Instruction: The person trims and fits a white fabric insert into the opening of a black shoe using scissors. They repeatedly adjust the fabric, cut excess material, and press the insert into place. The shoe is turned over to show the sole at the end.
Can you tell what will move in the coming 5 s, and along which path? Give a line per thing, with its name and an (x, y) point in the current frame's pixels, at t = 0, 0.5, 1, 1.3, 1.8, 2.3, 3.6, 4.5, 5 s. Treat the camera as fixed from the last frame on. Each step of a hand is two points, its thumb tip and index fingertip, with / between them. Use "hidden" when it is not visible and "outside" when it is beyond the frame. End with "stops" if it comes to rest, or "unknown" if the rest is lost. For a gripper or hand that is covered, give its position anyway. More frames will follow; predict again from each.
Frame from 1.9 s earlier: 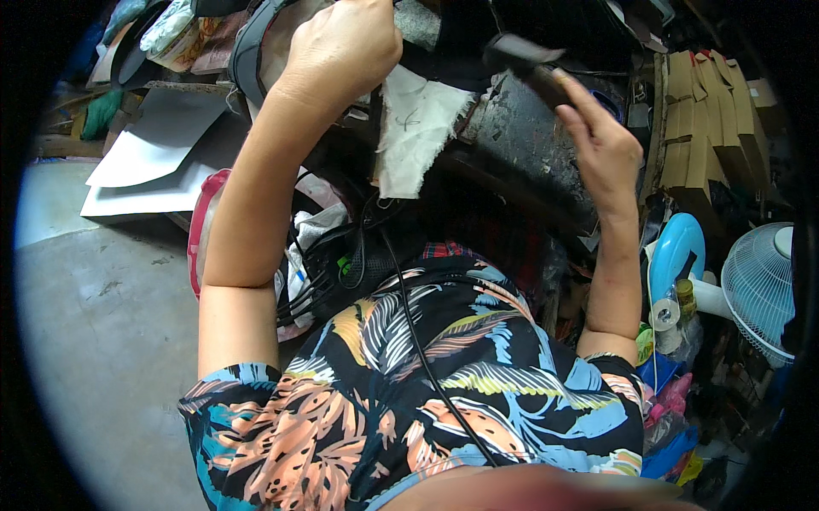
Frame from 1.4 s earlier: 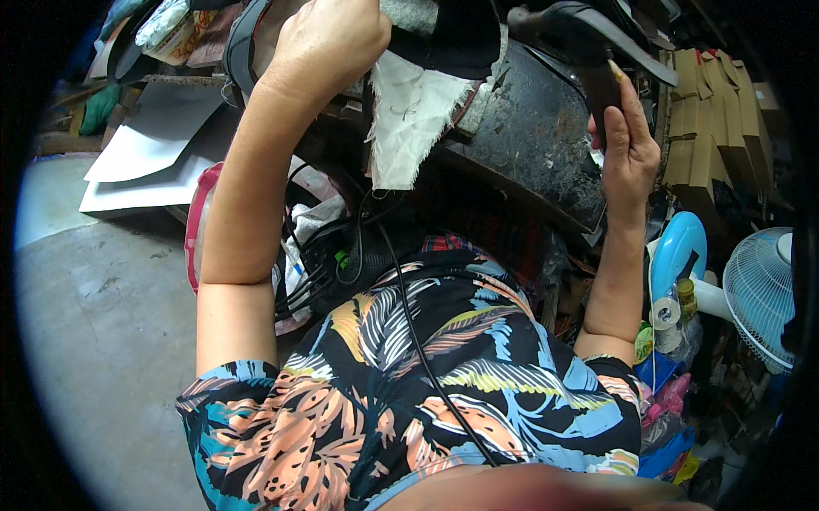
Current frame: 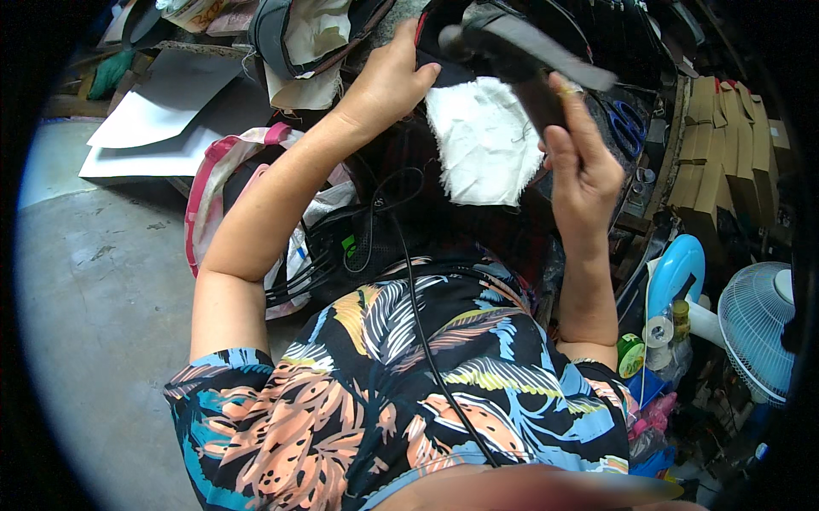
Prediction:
black shoe upper with white fabric lining: (489, 77) (503, 78) (514, 72) (503, 59) (511, 51) (508, 51) (503, 59) (494, 62) (484, 65)
hammer with wooden handle: (527, 74) (547, 84) (612, 160) (619, 169) (633, 192) (633, 192) (633, 192) (616, 90) (576, 79)
left hand: (433, 63)/(417, 22) (458, 77)/(489, 57) (461, 74)/(485, 49) (467, 73)/(482, 47) (472, 77)/(483, 55) (469, 87)/(489, 76) (476, 104)/(488, 83) (450, 75)/(461, 49) (433, 64)/(455, 44)
right hand: (549, 129)/(558, 86) (562, 119)/(568, 91) (609, 180)/(623, 165) (577, 139)/(596, 134) (583, 82)/(592, 83) (579, 86)/(580, 43) (564, 127)/(555, 110) (611, 136)/(622, 101) (554, 110)/(558, 84)

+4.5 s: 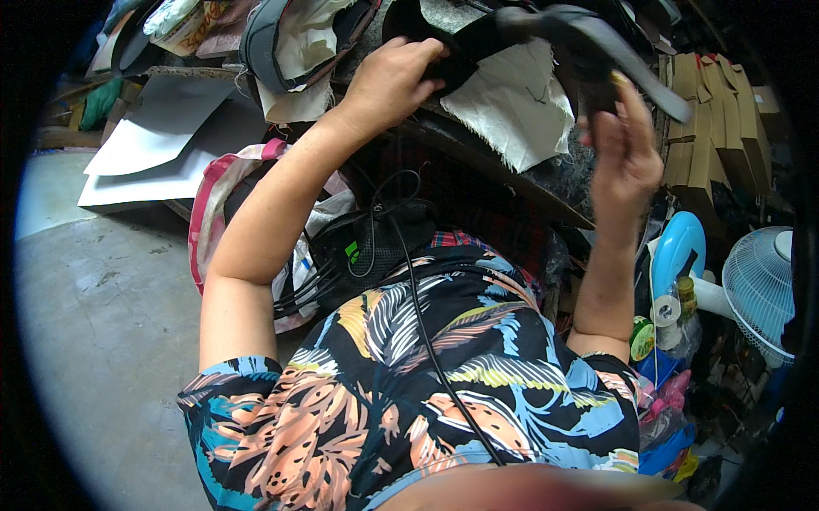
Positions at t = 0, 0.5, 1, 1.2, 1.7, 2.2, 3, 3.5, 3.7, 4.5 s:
black shoe upper with white fabric lining: (476, 61) (467, 66) (461, 61) (451, 68) (464, 66) (480, 56) (475, 69) (484, 75) stops
hammer with wooden handle: (594, 74) (555, 68) (494, 70) (511, 58) (539, 75) (631, 142) (617, 161) stops
left hand: (435, 79)/(443, 52) (419, 69)/(437, 48) (403, 54)/(425, 34) (396, 54)/(424, 31) (398, 61)/(424, 41) (446, 130)/(467, 98) (440, 130)/(458, 92) (422, 122)/(465, 91) (420, 121)/(454, 94) (445, 92)/(458, 71)
right hand: (594, 119)/(601, 84) (537, 101)/(539, 76) (505, 90)/(512, 66) (521, 93)/(526, 64) (524, 115)/(526, 84) (625, 160)/(635, 146) (492, 101)/(483, 81) (518, 134)/(524, 99) (524, 135)/(526, 103) (534, 131)/(527, 104)

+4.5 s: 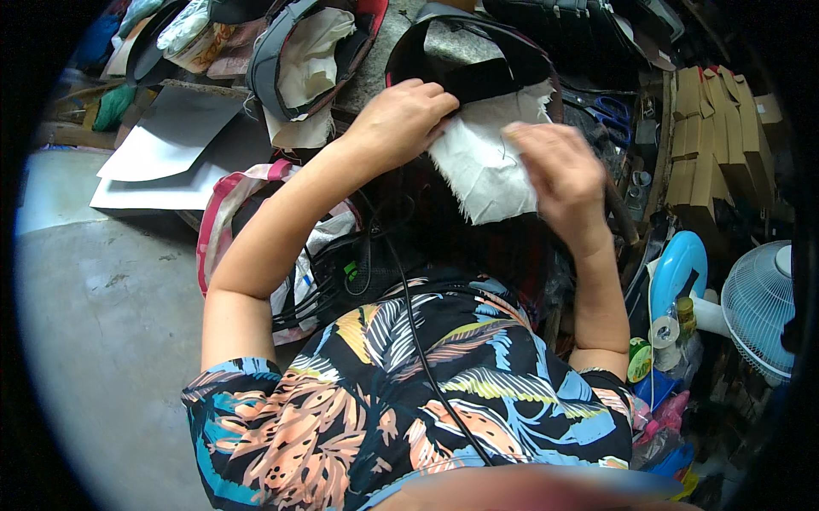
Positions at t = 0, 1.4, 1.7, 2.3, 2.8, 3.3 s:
black shoe upper with white fabric lining: (479, 100) (470, 97) (473, 98) (480, 97) (495, 90) (483, 71)
left hand: (440, 119)/(452, 98) (434, 113)/(437, 102) (437, 128)/(446, 115) (446, 201)/(474, 150) (417, 84)/(403, 81) (426, 84)/(430, 77)
right hand: (523, 157)/(514, 131) (451, 161)/(453, 145) (449, 169)/(453, 152) (543, 111)/(563, 67) (562, 101)/(565, 70) (545, 91)/(552, 67)

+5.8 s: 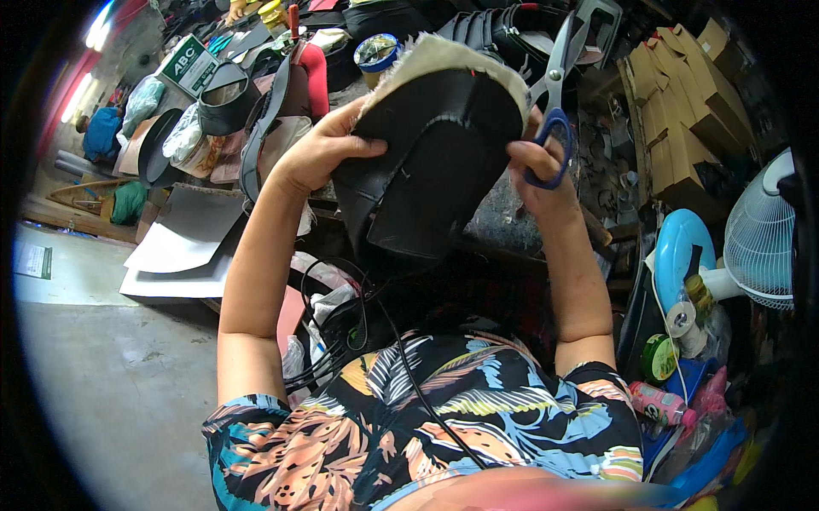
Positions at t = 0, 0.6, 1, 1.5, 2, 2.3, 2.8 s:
black shoe upper with white fabric lining: (429, 153) (436, 183) (439, 199) (437, 201) (435, 194) (428, 185) (384, 188)
blue-handled scissors: (554, 105) (534, 103) (524, 116) (523, 120) (534, 105) (537, 116) (501, 193)
left hand: (385, 152)/(405, 108) (274, 65)/(274, 22) (116, 177)/(105, 173) (236, 66)/(257, 30) (407, 167)/(420, 143) (410, 155)/(418, 109) (337, 155)/(354, 108)
right hand: (534, 143)/(503, 99) (495, 134)/(499, 105) (494, 149)/(487, 118) (496, 149)/(489, 118) (494, 139)/(493, 112) (488, 139)/(510, 131) (503, 230)/(491, 197)

